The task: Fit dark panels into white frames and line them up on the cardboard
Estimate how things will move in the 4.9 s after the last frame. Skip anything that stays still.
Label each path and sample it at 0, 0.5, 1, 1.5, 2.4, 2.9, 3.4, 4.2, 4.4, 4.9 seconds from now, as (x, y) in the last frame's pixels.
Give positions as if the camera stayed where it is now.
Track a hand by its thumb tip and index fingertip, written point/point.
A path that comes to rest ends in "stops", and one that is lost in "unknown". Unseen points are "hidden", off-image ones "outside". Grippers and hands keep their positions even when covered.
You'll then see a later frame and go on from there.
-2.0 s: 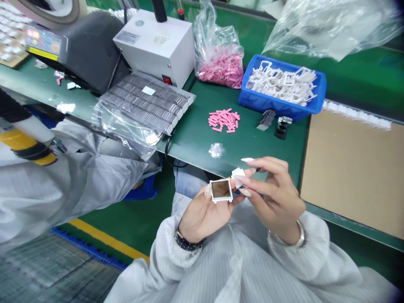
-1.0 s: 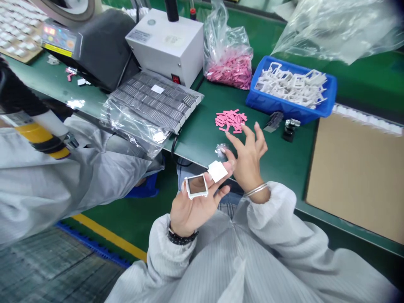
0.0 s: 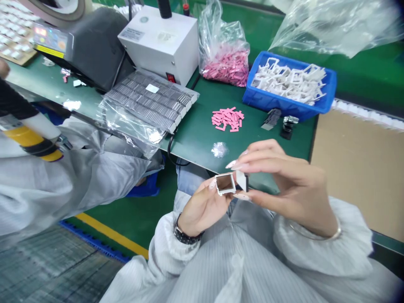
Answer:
white frame with dark panel: (225, 183) (231, 186) (233, 184) (232, 180) (218, 177) (216, 175) (223, 177) (230, 177) stops
white square backing sheet: (241, 180) (231, 183) (234, 182) (232, 179) (218, 175) (216, 173) (223, 176) (230, 176) stops
small pink strip: hidden hidden hidden hidden (234, 130) (236, 148) (235, 179) (233, 184) (232, 186) (231, 189)
left hand: (218, 179)/(237, 176) (222, 182)/(241, 181) (230, 185)/(240, 180) (227, 180)/(235, 178) (210, 173)/(226, 171) (208, 172)/(226, 168) (213, 176)/(227, 170) (221, 175)/(237, 170) (223, 176)/(237, 172) (225, 177)/(239, 176)
right hand: (240, 193)/(236, 175) (231, 195)/(226, 178) (227, 188)/(223, 176) (226, 179)/(220, 171) (234, 132)/(236, 133) (236, 146)/(240, 148) (253, 181)/(237, 188) (253, 195)/(234, 194) (243, 189)/(235, 192) (234, 182)/(231, 168)

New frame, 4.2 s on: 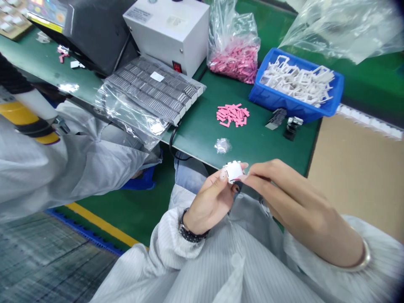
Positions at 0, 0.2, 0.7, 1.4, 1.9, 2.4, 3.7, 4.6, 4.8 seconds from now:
white frame with dark panel: (235, 173) (235, 173) (237, 174) (236, 172) (237, 172) (240, 173) (277, 164) (263, 181) (262, 180)
white square backing sheet: (235, 171) (235, 172) (237, 173) (236, 171) (237, 171) (240, 170) hidden (263, 180) (262, 179)
small pink strip: (240, 178) (238, 181) (236, 184) (235, 181) (237, 181) hidden hidden (269, 188) (267, 189)
left hand: (227, 169)/(242, 165) (229, 170)/(243, 168) (232, 171)/(244, 172) (232, 168)/(244, 168) (233, 169)/(244, 168) (236, 171)/(246, 168) (258, 173)/(263, 174) (260, 179)/(271, 177) (258, 177)/(272, 179)
right hand: (259, 190)/(240, 189) (248, 185)/(242, 186) (240, 177)/(238, 163) (238, 175)/(235, 152) (244, 175)/(242, 146) (246, 177)/(239, 179) (285, 166)/(284, 162) (265, 186)/(274, 181) (267, 185)/(273, 185)

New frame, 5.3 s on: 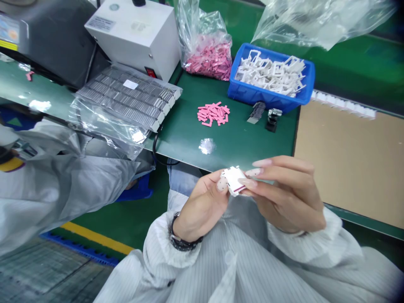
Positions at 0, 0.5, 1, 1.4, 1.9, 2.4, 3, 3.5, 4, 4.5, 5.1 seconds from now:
white frame with dark panel: (235, 180) (243, 192) (245, 192) (245, 193) (248, 195) (240, 188) (247, 194) (243, 190) (239, 187) (233, 185) (232, 203)
white square backing sheet: (235, 179) (243, 191) (244, 191) (245, 192) (247, 195) (240, 187) (247, 196) (242, 190) (239, 186) (233, 183) (231, 200)
small pink strip: (241, 189) (252, 199) (254, 200) (254, 200) (256, 204) (248, 195) (249, 203) (245, 199) (243, 195) (237, 195) (243, 204)
left hand: (227, 179)/(248, 176) (243, 202)/(253, 187) (243, 201)/(254, 186) (244, 203)/(254, 187) (245, 208)/(257, 189) (238, 198)/(241, 178) (240, 193)/(256, 191) (240, 191)/(252, 189) (234, 190)/(246, 177) (227, 187)/(237, 171) (239, 214)/(250, 196)
right hand: (243, 183)/(246, 184) (251, 190)/(260, 198) (248, 193)/(263, 194) (252, 194)/(265, 194) (257, 199)/(263, 197) (248, 197)/(251, 194) (249, 188)/(241, 183) (235, 191)/(228, 174) (265, 186)/(259, 161) (239, 189)/(240, 192) (244, 198)/(245, 204)

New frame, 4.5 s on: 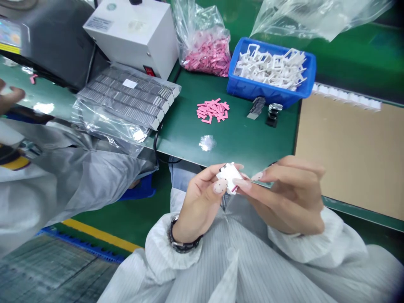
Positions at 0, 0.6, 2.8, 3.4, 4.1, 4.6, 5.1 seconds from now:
white frame with dark panel: (231, 178) (230, 196) (108, 211) (108, 207) (117, 178) (167, 162) (178, 158)
white square backing sheet: (231, 177) (230, 194) hidden hidden hidden hidden hidden
small pink strip: (235, 189) (242, 197) hidden hidden hidden hidden hidden
small piece of white tape: hidden hidden hidden hidden (100, 153) (160, 157) (179, 152)
left hand: (225, 181)/(236, 165) (237, 206)/(247, 188) (88, 218)/(115, 203) (91, 213)/(113, 198) (113, 178)/(109, 173) (169, 157)/(166, 157) (176, 156)/(177, 151)
right hand: (238, 183)/(238, 186) (244, 192)/(244, 198) unknown

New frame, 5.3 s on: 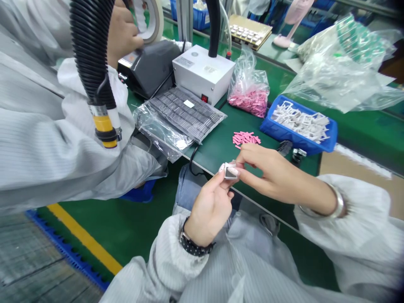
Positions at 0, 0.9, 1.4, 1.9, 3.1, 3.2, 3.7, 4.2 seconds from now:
right hand: (234, 172)/(240, 175) (241, 173)/(246, 176) (241, 175)/(245, 178) (241, 173)/(247, 177) (240, 171)/(252, 173) (240, 171)/(253, 172) (230, 163)/(224, 157) (229, 169)/(222, 158)

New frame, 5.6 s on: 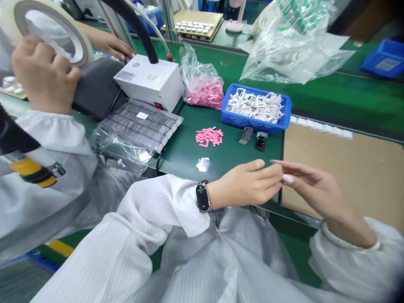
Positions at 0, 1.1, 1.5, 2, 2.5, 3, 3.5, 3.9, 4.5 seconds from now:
white frame with dark panel: hidden (369, 134) (356, 130) (351, 131) (353, 132) (358, 132) stops
left hand: (280, 191)/(288, 184) (305, 179)/(312, 169) (295, 179)/(302, 173) (295, 180)/(302, 172) (295, 180)/(302, 172) (312, 204)/(323, 195) (274, 201)/(287, 196) (260, 183)/(269, 178) (248, 167)/(252, 162)
right hand: (283, 178)/(277, 165) (374, 131)/(369, 132) (369, 125)/(362, 129) (358, 125)/(359, 125) (350, 129)/(352, 126) (328, 121)/(316, 118) (258, 144)/(258, 139) (270, 140)/(264, 137) (268, 144)/(263, 146)

